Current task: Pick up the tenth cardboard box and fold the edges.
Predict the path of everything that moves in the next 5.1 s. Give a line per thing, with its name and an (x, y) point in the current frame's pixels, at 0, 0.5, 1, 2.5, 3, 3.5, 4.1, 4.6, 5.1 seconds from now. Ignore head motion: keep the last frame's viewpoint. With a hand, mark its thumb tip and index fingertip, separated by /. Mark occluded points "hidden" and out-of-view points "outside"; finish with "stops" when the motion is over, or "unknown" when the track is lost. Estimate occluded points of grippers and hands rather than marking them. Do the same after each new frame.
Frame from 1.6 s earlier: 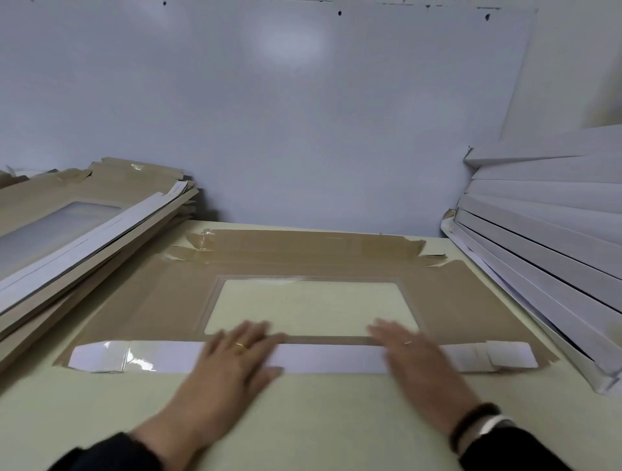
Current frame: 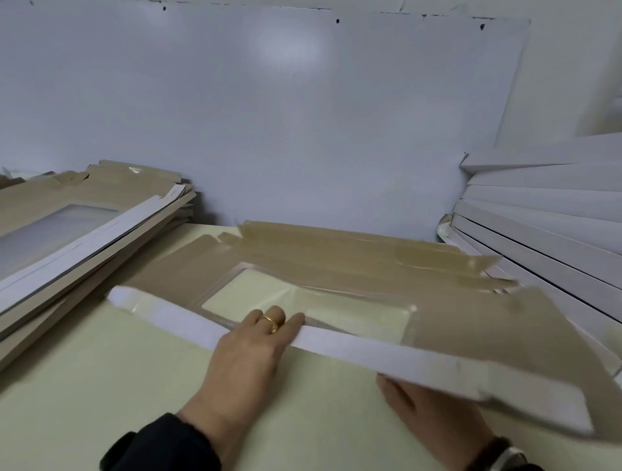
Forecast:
brown and white cardboard box with clear window: (311, 311) (263, 351) (278, 300) (301, 296) (300, 296) (300, 295) (300, 295) (309, 308) (311, 307)
left hand: (259, 351)/(292, 327) (198, 328)/(196, 338) (310, 385)/(315, 355) (173, 351)/(163, 363) (188, 347)/(182, 318) (297, 366)/(300, 323) (168, 379)/(188, 315) (163, 348)/(146, 366) (296, 349)/(296, 315)
right hand: (377, 378)/(390, 384) (401, 355)/(385, 319) (364, 373)/(352, 377) (450, 367)/(451, 368) (427, 353)/(433, 328) (332, 368)/(321, 330) (435, 366)/(426, 330) (466, 348)/(479, 370) (334, 357)/(316, 323)

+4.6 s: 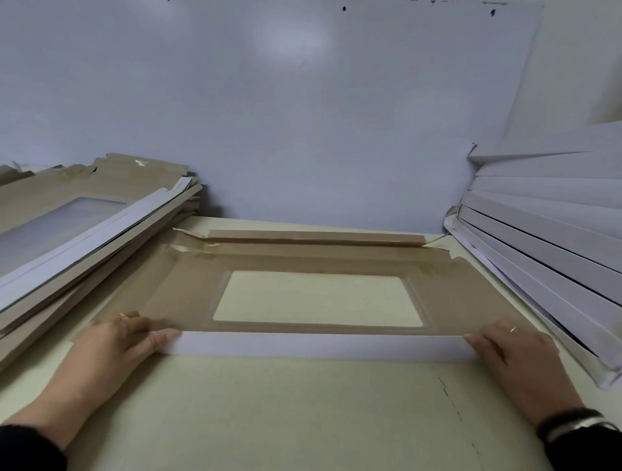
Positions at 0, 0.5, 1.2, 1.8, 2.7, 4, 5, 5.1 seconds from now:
brown and white cardboard box with clear window: (317, 297) (319, 297) (320, 297) (326, 279) (303, 285) (323, 279) stops
left hand: (174, 335)/(158, 353) (304, 338)/(303, 305) (184, 324)/(180, 296) (243, 347)/(233, 321) (267, 386)/(297, 364) (267, 399)/(299, 389) (338, 392)/(335, 343) (308, 387)/(312, 339)
right hand: (474, 337)/(487, 359) (341, 346)/(324, 312) (466, 344)/(456, 313) (422, 355)/(433, 360) (443, 416)/(402, 383) (389, 403)/(369, 374) (340, 385)/(331, 334) (353, 389)/(344, 339)

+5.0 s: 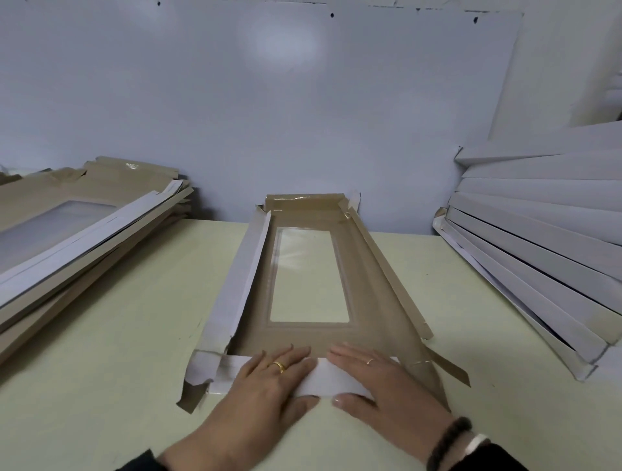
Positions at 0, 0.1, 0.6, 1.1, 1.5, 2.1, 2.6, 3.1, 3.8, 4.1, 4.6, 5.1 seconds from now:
left hand: (325, 389)/(323, 342) (296, 385)/(300, 338) (276, 345)/(264, 361) (304, 347)/(299, 311) (303, 341)/(303, 312) (303, 367)/(291, 339) (192, 321)/(215, 329) (197, 368)/(211, 364) (229, 351)/(245, 362) (227, 349)/(244, 360) (220, 349)/(233, 355) (198, 385)/(237, 333)
right hand: (327, 383)/(319, 333) (340, 387)/(332, 338) (363, 344)/(369, 362) (328, 350)/(317, 317) (344, 351)/(343, 318) (325, 366)/(330, 332) (356, 421)/(356, 411) (321, 439)/(338, 429) (473, 366)/(440, 339) (439, 376)/(410, 371) (404, 354)/(414, 360) (433, 440)/(384, 370)

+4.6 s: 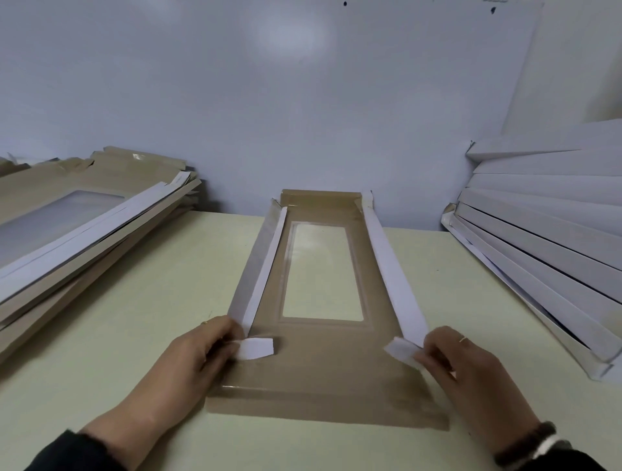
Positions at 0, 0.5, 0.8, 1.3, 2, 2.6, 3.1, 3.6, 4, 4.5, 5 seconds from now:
left hand: (233, 341)/(246, 347) (211, 377)/(250, 325) (234, 377)/(253, 335) (242, 341)/(243, 345) (257, 361)/(256, 357) (326, 348)/(323, 349) (326, 351)/(323, 350) (331, 366)/(320, 368) (274, 355)/(276, 345) (272, 358)/(263, 339) (273, 364)/(238, 344)
right hand: (418, 349)/(429, 356) (449, 436)/(398, 365) (420, 418)/(398, 355) (410, 353)/(424, 345) (395, 376)/(400, 364) (362, 357)/(370, 370) (372, 383)/(411, 374) (385, 380)/(386, 375) (404, 368)/(408, 363) stops

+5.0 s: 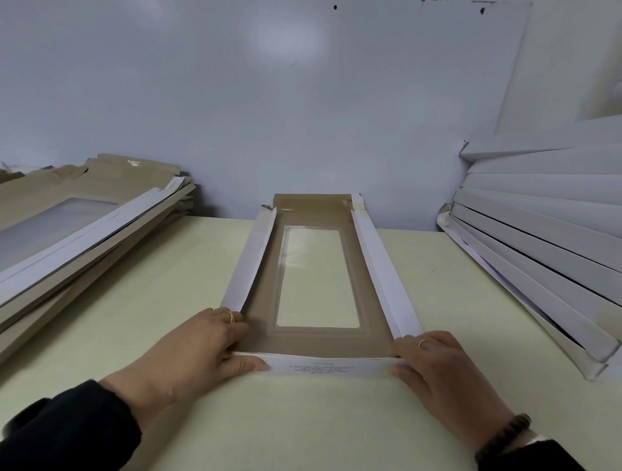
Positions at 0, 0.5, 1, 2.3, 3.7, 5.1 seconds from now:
brown and white cardboard box with clear window: (317, 278) (316, 279) (311, 278) (304, 285) (306, 270) (305, 271)
left hand: (262, 370)/(229, 351) (267, 360)/(239, 358) (218, 337)/(243, 328) (266, 361)/(296, 308) (329, 388)/(318, 384) (254, 332)/(270, 314)
right hand: (397, 370)/(399, 367) (392, 370)/(395, 372) (397, 394)/(375, 382) (381, 399)/(401, 384) (325, 443)/(320, 390) (361, 326)/(366, 318)

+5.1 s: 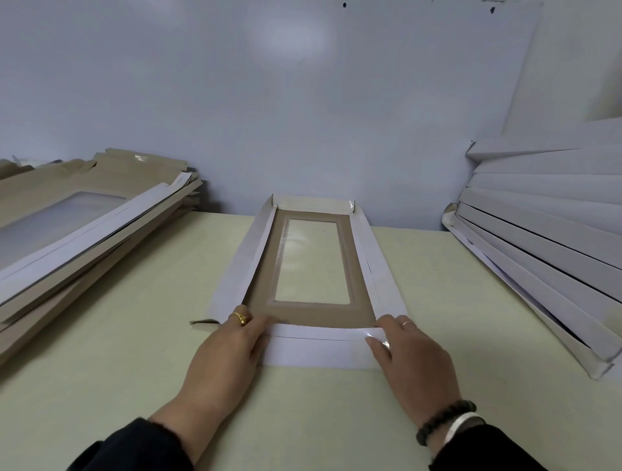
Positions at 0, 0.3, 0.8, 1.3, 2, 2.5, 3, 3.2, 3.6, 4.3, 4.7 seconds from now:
left hand: (261, 326)/(277, 309) (258, 338)/(296, 315) (301, 353)/(306, 317) (278, 355)/(280, 319) (290, 324)/(273, 335) (306, 318)/(291, 287) (303, 321)/(307, 301) (303, 318)/(297, 330) (301, 338)/(310, 302) (278, 393)/(280, 366) (292, 351)/(295, 349)
right hand: (368, 322)/(373, 314) (391, 378)/(378, 358) (337, 353)/(333, 314) (350, 363)/(348, 322) (356, 312)/(354, 314) (318, 327)/(319, 294) (350, 330)/(350, 304) (360, 351)/(363, 347) (335, 347)/(341, 313) (346, 374)/(360, 352) (361, 399)/(359, 376)

